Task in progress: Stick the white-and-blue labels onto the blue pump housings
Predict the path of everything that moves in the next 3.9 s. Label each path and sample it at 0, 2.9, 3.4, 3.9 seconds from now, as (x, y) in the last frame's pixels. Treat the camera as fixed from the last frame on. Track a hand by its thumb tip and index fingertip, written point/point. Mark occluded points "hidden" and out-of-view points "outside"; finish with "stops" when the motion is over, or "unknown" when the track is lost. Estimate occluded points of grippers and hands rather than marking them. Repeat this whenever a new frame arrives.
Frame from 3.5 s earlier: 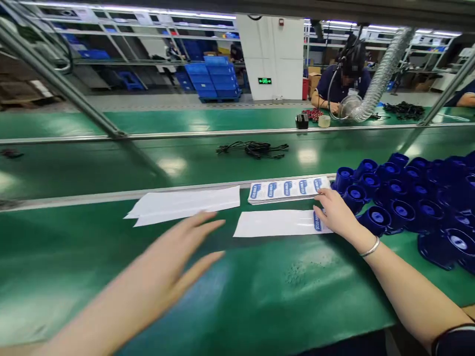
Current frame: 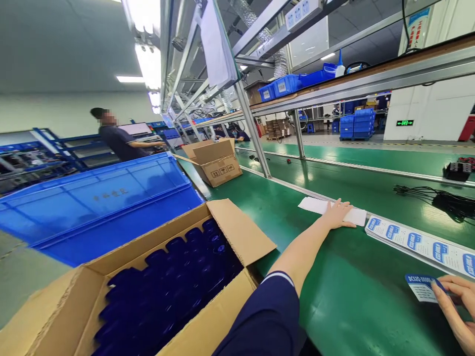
white-and-blue label: (425, 289) hidden hidden (455, 266)

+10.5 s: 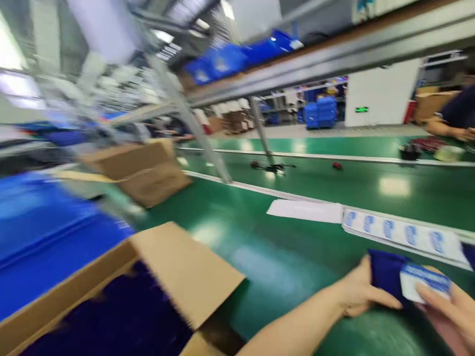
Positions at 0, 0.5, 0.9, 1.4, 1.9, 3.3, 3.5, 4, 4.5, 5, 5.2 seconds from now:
white-and-blue label: (425, 285) (423, 275) (421, 283) (419, 283) (419, 282) (418, 283) (418, 282) (418, 283) (419, 283) (407, 276) (406, 274)
blue pump housing: (390, 277) (388, 265) (388, 267) (389, 267) (388, 267) (387, 267) (388, 266) (389, 268) (391, 269) (386, 264) (381, 261)
left hand: (411, 325)/(398, 258) (393, 282)/(392, 253) (392, 271)/(392, 256) (393, 271)/(392, 257) (394, 272)/(391, 258) (405, 280)/(391, 258) (404, 280)/(392, 259) (400, 270)/(393, 257) (414, 291)/(394, 259) (393, 261)/(385, 248) (388, 258)/(379, 243)
right hand: (409, 277)/(406, 269) (417, 273)/(422, 275) (412, 280)/(420, 281) (411, 282)/(419, 283) (411, 282)/(419, 283) (410, 281)/(417, 284) (410, 281)/(416, 282) (411, 281)/(415, 282) (412, 282)/(415, 277) (421, 273)/(416, 274) (427, 272)/(431, 285)

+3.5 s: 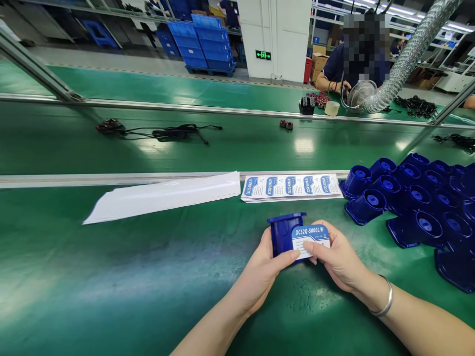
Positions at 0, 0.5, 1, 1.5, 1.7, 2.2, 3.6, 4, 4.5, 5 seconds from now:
white-and-blue label: (311, 240) (311, 242) (312, 241) (303, 240) (301, 239) (305, 249) (305, 264) (305, 257) (305, 252) (306, 248)
blue pump housing: (286, 237) (287, 239) (289, 239) (284, 236) (280, 235) (290, 241) (308, 257) (309, 254) (309, 249) (310, 246)
left hand: (299, 247)/(292, 225) (296, 238)/(292, 223) (307, 254)/(293, 225) (289, 232)/(284, 217) (285, 231)/(279, 214) (292, 244)/(290, 225) (295, 235)/(322, 256) (300, 239)/(312, 239) (306, 249)/(294, 226) (322, 278)/(296, 221)
right hand: (304, 245)/(310, 240) (304, 246)/(309, 241) (306, 246)/(309, 236) (311, 235)/(310, 233) (316, 232)/(319, 239) (324, 234)/(334, 256) (326, 228)/(304, 220) (322, 225)/(309, 216) (320, 219)/(312, 211) (322, 218)/(312, 210)

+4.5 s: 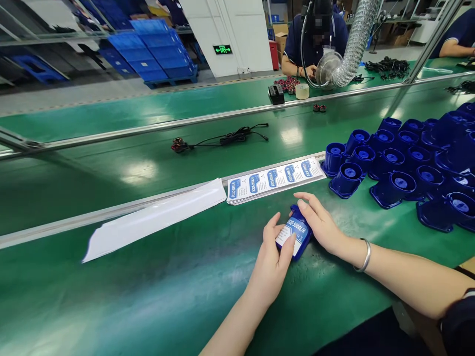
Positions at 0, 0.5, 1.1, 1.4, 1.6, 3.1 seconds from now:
white-and-blue label: (292, 235) (292, 232) (281, 247) (283, 236) (285, 235) (277, 243)
blue pump housing: (295, 232) (295, 230) (286, 240) (286, 231) (288, 230) (283, 237)
left hand: (291, 233)/(280, 215) (310, 253)/(280, 210) (276, 226)/(284, 219) (298, 241)/(285, 214) (299, 243)/(283, 214) (292, 240)/(285, 222)
right hand: (299, 203)/(294, 197) (300, 201)/(293, 197) (297, 239)/(283, 210) (301, 219)/(286, 203) (301, 216)/(287, 202) (298, 239)/(284, 214)

